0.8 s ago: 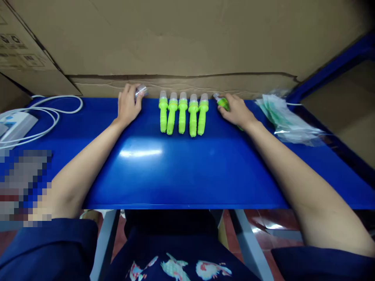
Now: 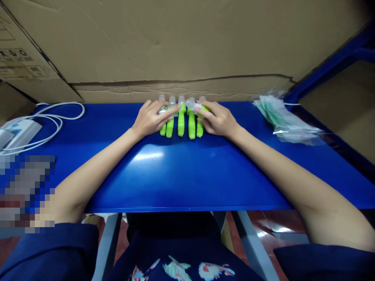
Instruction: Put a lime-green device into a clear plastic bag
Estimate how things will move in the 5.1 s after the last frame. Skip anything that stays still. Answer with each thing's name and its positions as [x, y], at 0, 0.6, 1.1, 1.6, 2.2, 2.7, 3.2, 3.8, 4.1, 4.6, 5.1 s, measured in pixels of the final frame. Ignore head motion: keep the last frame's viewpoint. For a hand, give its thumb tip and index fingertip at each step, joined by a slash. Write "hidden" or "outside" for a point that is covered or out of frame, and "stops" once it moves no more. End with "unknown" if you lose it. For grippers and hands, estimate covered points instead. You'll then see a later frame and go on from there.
lime-green device: [207, 112] [202, 119] [192, 122] [188, 120] [184, 114] [186, 118] [179, 119] [182, 116] [182, 117] [186, 117] [179, 108]
clear plastic cap: [166, 109] [169, 118] [171, 122] [170, 120] [161, 114] [164, 121] [158, 118] [157, 118] [158, 119] [163, 121] [154, 114]
left hand: [171, 118]/[178, 107] [174, 125]/[181, 114] [186, 131]/[185, 112] [187, 129]/[180, 114] [174, 119]/[169, 107] [177, 127]/[168, 115] [168, 114]/[161, 115] [169, 111]/[162, 121] [169, 113]/[162, 120] [176, 128]/[163, 117] [167, 110]/[152, 120]
right hand: [199, 119]/[190, 110] [191, 124]/[180, 117] [185, 127]/[181, 108] [184, 127]/[180, 108] [197, 119]/[195, 111] [203, 111]/[204, 123] [192, 120]/[194, 110] [197, 120]/[195, 110] [203, 113]/[198, 117] [200, 103]/[210, 116] [195, 111]/[196, 99]

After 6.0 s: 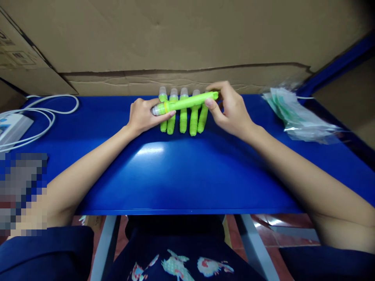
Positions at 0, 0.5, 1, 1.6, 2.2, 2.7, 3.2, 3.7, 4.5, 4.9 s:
lime-green device: [186, 103] [186, 115] [184, 116] [183, 112] [189, 120] [191, 125] [192, 125] [250, 82] [264, 99] [258, 98]
clear plastic cap: [158, 110] [160, 117] [159, 116] [160, 114] [166, 120] [171, 123] [200, 94] [225, 70] [243, 92] [237, 92]
left hand: [175, 112]/[160, 111] [179, 122]/[157, 123] [176, 118]/[156, 123] [174, 110]/[161, 116] [179, 109]/[161, 126] [179, 117]/[165, 126] [185, 118]/[175, 120] [182, 116]/[181, 94] [179, 118]/[179, 113] [179, 118]/[177, 118]
right hand: [205, 103]/[202, 94] [197, 122]/[201, 106] [195, 116]/[199, 115] [194, 108]/[196, 113] [184, 125]/[196, 122] [186, 125]/[195, 129] [180, 134]/[188, 124] [236, 89]/[250, 85] [262, 105]/[269, 100] [259, 105]/[264, 100]

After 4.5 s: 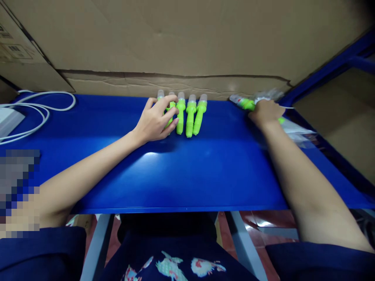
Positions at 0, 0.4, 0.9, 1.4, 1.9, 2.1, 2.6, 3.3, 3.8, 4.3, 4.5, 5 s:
lime-green device: [253, 107] [247, 105] [245, 107] [229, 106] [216, 104] [200, 115] [197, 118] [217, 98] [215, 108] [215, 106] [211, 105] [198, 100]
clear plastic cap: [235, 99] [229, 99] [226, 101] [205, 99] [191, 93] [173, 107] [171, 111] [209, 73] [209, 80] [215, 78] [217, 77] [226, 81]
clear plastic bag with paper insert: hidden hidden hidden hidden hidden hidden [183, 105] [157, 129] [127, 135] [131, 142] [138, 143] [151, 152]
lime-green device: [161, 108] [161, 108] [161, 108] [159, 109] [152, 107] [152, 107] [151, 106] [155, 108] [158, 110] stops
left hand: [176, 120]/[177, 115] [176, 120]/[174, 119] [175, 121]/[173, 121] [172, 116]/[173, 113] [173, 121]/[173, 114] [172, 111]/[172, 104] [168, 110]/[168, 100] [154, 97]/[143, 86] [152, 102]/[145, 95] [158, 118]/[156, 104] [164, 119]/[162, 105] [172, 123]/[173, 109]
right hand: [251, 112]/[257, 108] [248, 111]/[252, 107] [247, 111]/[250, 106] [232, 113]/[232, 108] [214, 113]/[210, 110] [200, 121]/[191, 109] [197, 123]/[190, 119] [207, 91]/[209, 99] [203, 93]/[205, 102] [216, 79]/[207, 97] [219, 75]/[206, 96] [203, 86]/[203, 94]

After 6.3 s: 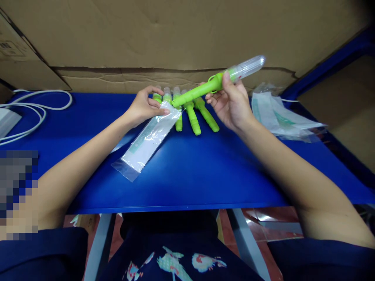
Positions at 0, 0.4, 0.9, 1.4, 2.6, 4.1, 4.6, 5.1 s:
lime-green device: [212, 84] [213, 84] [211, 85] [214, 83] [214, 86] [196, 100] [190, 104] [189, 105]
clear plastic cap: [248, 67] [248, 67] [246, 66] [251, 64] [247, 62] [219, 84] [213, 86] [211, 88]
clear plastic bag with paper insert: [149, 140] [159, 146] [156, 145] [155, 146] [155, 147] [157, 150] [159, 147] [158, 146]
left hand: [169, 114]/[164, 96] [173, 113]/[169, 111] [174, 113]/[170, 113] [175, 114]/[171, 111] [178, 117]/[175, 112] [181, 117]/[179, 111] [183, 119]/[180, 109] [182, 118]/[180, 107]
right hand: [221, 70]/[219, 78] [221, 72]/[216, 74] [220, 75]/[212, 72] [221, 71]/[219, 77] [226, 73]/[216, 72] [215, 79]/[219, 75] [203, 89]/[208, 75] [202, 91]/[206, 79]

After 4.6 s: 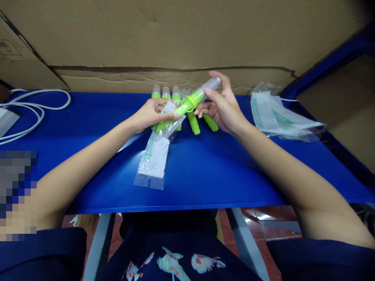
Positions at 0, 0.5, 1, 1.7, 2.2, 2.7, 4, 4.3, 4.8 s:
lime-green device: [189, 104] [188, 105] [186, 106] [178, 118] [174, 125] [171, 129] [166, 130] [163, 135] [163, 137]
clear plastic cap: [212, 85] [210, 87] [208, 88] [199, 94] [193, 100] [189, 104] [182, 102] [178, 108] [176, 110]
left hand: [182, 118]/[179, 109] [181, 117]/[179, 106] [183, 119]/[180, 108] [183, 115]/[181, 108] [186, 116]/[182, 111] [185, 113]/[180, 110] [185, 105]/[181, 105] stops
right hand: [202, 89]/[207, 75] [201, 91]/[205, 78] [203, 92]/[205, 76] [197, 99]/[195, 85] [192, 104]/[192, 88] [188, 107]/[189, 93] [178, 122]/[180, 95] [174, 126]/[177, 102] [174, 130]/[175, 104]

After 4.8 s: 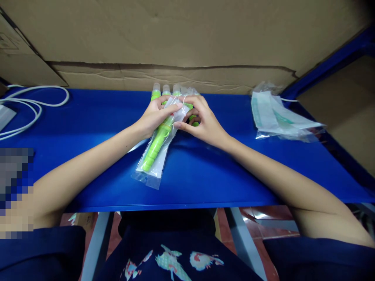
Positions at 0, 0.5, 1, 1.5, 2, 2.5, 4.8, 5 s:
lime-green device: [162, 136] [162, 137] [161, 140] [160, 140] [160, 140] [160, 141] [169, 115] [161, 109]
clear plastic cap: [176, 108] [175, 110] [175, 114] [175, 115] [174, 115] [174, 116] [165, 84] [156, 77]
clear plastic bag with paper insert: [159, 144] [159, 144] [158, 146] [158, 146] [159, 147] [158, 146] [171, 117] [162, 110]
left hand: [184, 105]/[180, 101] [186, 109]/[182, 104] [183, 101]/[181, 107] [184, 101]/[181, 102] [185, 101]/[181, 99] [178, 99]/[179, 103] [170, 89]/[151, 74] [163, 85]/[149, 71]
right hand: [174, 129]/[175, 102] [186, 107]/[180, 105] [182, 112]/[183, 108] [182, 112]/[182, 103] [182, 111]/[181, 108] [182, 111]/[178, 111] [169, 134]/[172, 123] [175, 121]/[173, 114]

